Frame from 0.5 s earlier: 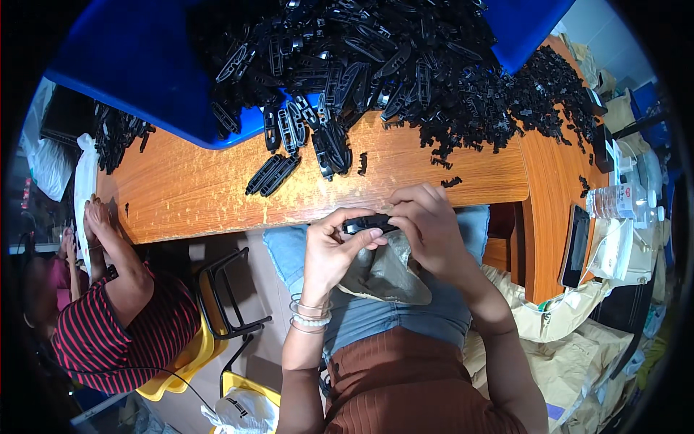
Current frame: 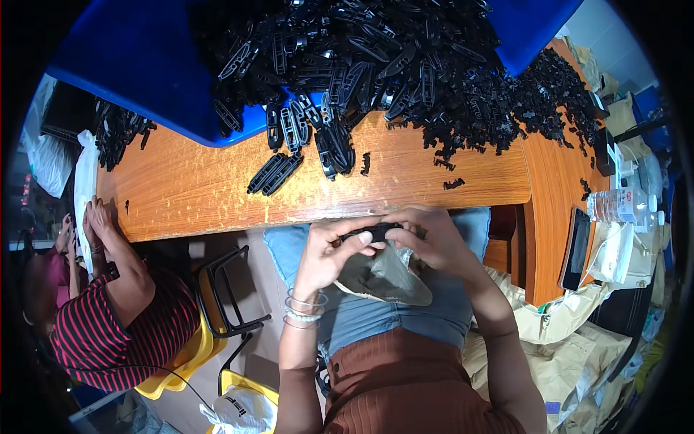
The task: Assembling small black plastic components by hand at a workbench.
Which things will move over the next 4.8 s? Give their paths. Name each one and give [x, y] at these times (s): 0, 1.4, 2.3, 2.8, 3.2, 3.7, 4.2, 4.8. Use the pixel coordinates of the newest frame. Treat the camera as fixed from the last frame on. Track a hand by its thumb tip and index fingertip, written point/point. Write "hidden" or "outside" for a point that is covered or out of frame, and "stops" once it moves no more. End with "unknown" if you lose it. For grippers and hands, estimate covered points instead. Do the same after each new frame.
black oblong plastic housing: [337, 150] [370, 215] hidden hidden hidden hidden hidden hidden
black oblong plastic housing: [344, 142] [344, 142] [345, 151] [385, 202] [405, 217] [383, 219] hidden hidden
black oblong plastic housing: [325, 155] [325, 155] [325, 155] [325, 155] [325, 155] [325, 155] [325, 155] [381, 205]
small black plastic clip: [365, 164] [386, 205] hidden hidden hidden hidden hidden hidden
small black plastic clip: [444, 164] [444, 164] [445, 163] [400, 199] [401, 201] hidden hidden hidden
small black plastic clip: [453, 183] [453, 183] [453, 183] [453, 183] [453, 183] [453, 183] [453, 183] [421, 202]
left hand: [367, 231]/[374, 223] [379, 222]/[378, 204] [351, 172]/[356, 150] [386, 211]/[385, 191] [395, 217]/[389, 191] [393, 226]/[386, 209] [349, 187]/[335, 178] [384, 213]/[367, 208]
right hand: [393, 233]/[386, 219] [399, 207]/[400, 200] [447, 165]/[451, 159] [415, 200]/[413, 192] [414, 206]/[411, 194] [409, 224]/[404, 209] [398, 258]/[385, 238] [424, 206]/[421, 195]

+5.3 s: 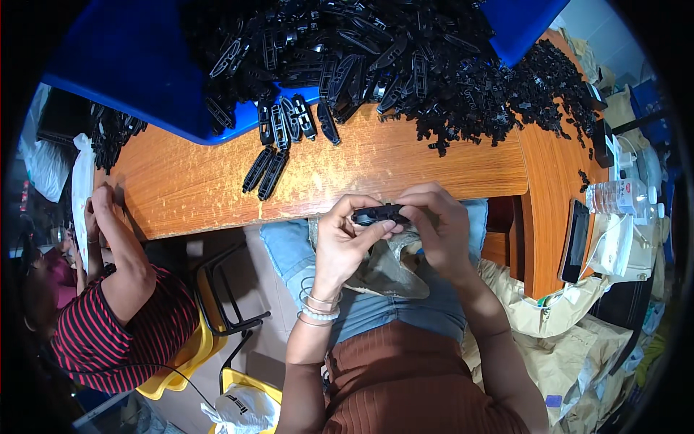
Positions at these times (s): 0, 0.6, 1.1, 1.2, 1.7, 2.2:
black oblong plastic housing: [380, 215] [367, 239] hidden hidden hidden hidden
black oblong plastic housing: [273, 174] [273, 174] [291, 178] [307, 175] [345, 195] [360, 200]
small black plastic clip: hidden hidden [386, 130] [383, 136] [361, 190] hidden
left hand: [387, 223]/[380, 204] [345, 218]/[347, 206] [295, 186]/[285, 173] [312, 184]/[291, 162] [357, 200]/[352, 182] [361, 210]/[359, 195]
right hand: [405, 211]/[400, 204] [396, 234]/[385, 226] [401, 130]/[400, 123] [396, 136]/[394, 131] [376, 191]/[371, 186] [379, 208]/[375, 191]

